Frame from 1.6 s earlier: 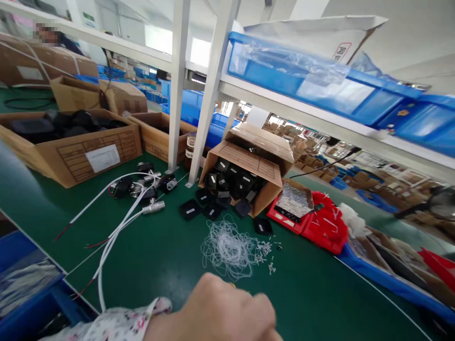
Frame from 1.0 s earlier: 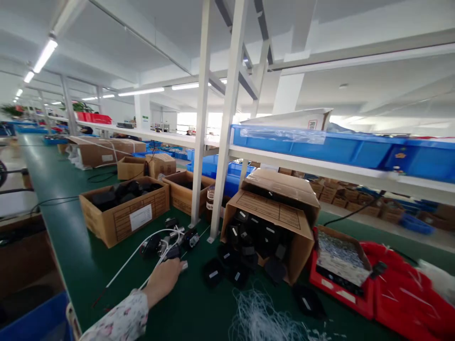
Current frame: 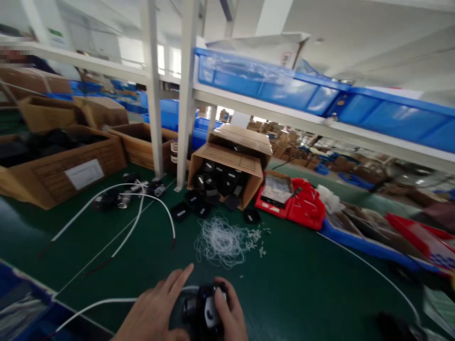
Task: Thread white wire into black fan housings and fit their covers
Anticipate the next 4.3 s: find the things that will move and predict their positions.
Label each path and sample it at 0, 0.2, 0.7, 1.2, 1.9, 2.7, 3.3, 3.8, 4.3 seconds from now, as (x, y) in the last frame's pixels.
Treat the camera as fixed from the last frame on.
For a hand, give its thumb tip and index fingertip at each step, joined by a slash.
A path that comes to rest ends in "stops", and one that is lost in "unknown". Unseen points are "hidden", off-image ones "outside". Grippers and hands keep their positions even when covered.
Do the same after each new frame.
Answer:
black housing with metal valve and white cable: (205, 311) (212, 286) (211, 282) (208, 276) (214, 277) (252, 290) (237, 280) stops
thin white wire loop: hidden hidden hidden (220, 208) (272, 291) (275, 285) (226, 317) (246, 286) (242, 286)
left hand: (183, 323)/(192, 271) (207, 311)/(208, 266) (208, 312)/(206, 268) (207, 307)/(207, 267) (211, 298)/(202, 260) (250, 327)/(246, 274) (247, 324)/(243, 272) (246, 327)/(242, 268) (242, 318)/(234, 262)

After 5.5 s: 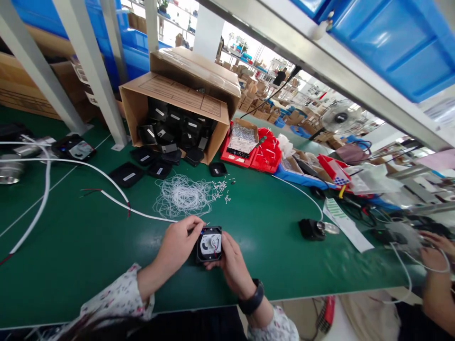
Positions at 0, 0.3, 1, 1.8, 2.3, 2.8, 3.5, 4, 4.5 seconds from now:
black housing with metal valve and white cable: (209, 244) (209, 239) (210, 239) (209, 239) (209, 240) (209, 241) (199, 242) (200, 242) (191, 270)
black square cover: (218, 169) (218, 169) (218, 169) (218, 169) (216, 167) (253, 236) (214, 242) (213, 241) (189, 287)
left hand: (202, 226)/(206, 229) (198, 244)/(205, 217) (203, 251)/(202, 217) (203, 251)/(202, 217) unknown
right hand: (221, 235)/(215, 232) (222, 246)/(221, 224) (220, 253)/(220, 224) (223, 255)/(220, 223) (212, 172)/(213, 170) (264, 217)/(259, 228) (204, 273)/(212, 220) (217, 246)/(210, 240) (196, 291)/(198, 258)

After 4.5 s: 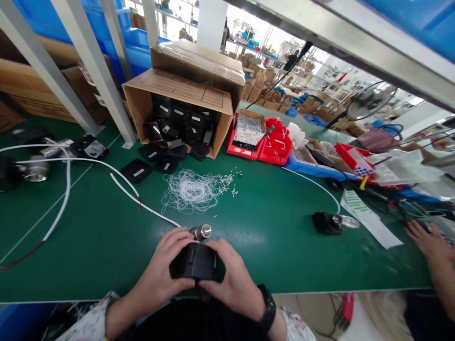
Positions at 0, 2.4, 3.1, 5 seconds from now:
black housing with metal valve and white cable: (197, 260) (222, 243) (217, 237) (219, 239)
left hand: (197, 283)/(196, 246) (198, 230)/(198, 228) (206, 225)/(205, 230) unknown
right hand: (203, 280)/(204, 249) (251, 234)/(245, 237) (229, 226)/(225, 226) (233, 255)/(231, 252)

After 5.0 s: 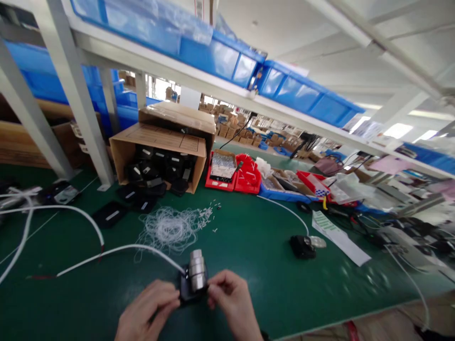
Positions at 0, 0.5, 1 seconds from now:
right hand: (207, 294)/(207, 293) (212, 289)/(211, 289) (214, 312)/(207, 297)

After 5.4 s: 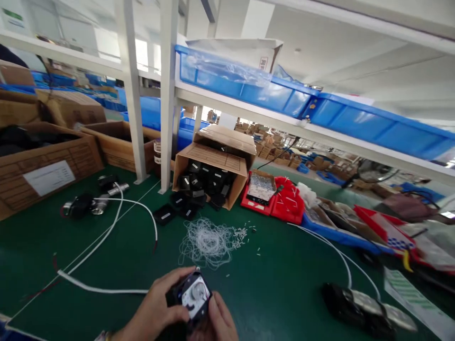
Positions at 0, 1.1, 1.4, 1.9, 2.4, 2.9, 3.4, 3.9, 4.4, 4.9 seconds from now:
black housing with metal valve and white cable: (192, 296) (200, 297) (201, 295) (200, 294) (200, 294) (200, 295) (200, 295) (200, 295) (215, 295) (219, 296)
thin white wire loop: hidden hidden hidden (223, 230) (230, 212) (247, 245) (266, 274) (264, 301) (266, 301) (230, 293)
left hand: (187, 320)/(193, 273) (200, 322)/(198, 274) (200, 320)/(197, 273) (199, 320)/(197, 273) (197, 320)/(198, 272) (199, 317)/(198, 273) (202, 313)/(198, 273) (202, 313)/(197, 273) (218, 326)/(215, 274) (223, 331)/(221, 274)

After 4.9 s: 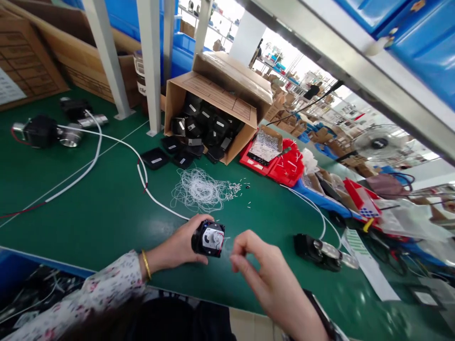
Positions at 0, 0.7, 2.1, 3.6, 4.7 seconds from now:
thin white wire loop: (225, 244) (215, 236) (210, 240) (215, 236) (214, 237)
left hand: (211, 265)/(214, 221) (209, 266)/(213, 219) (203, 261)/(208, 228) (207, 231)/(209, 216) (206, 245)/(208, 214)
right hand: (234, 253)/(237, 264) (225, 231)/(227, 236) (214, 223)/(216, 228) (225, 240)/(223, 224) (226, 250)/(228, 223)

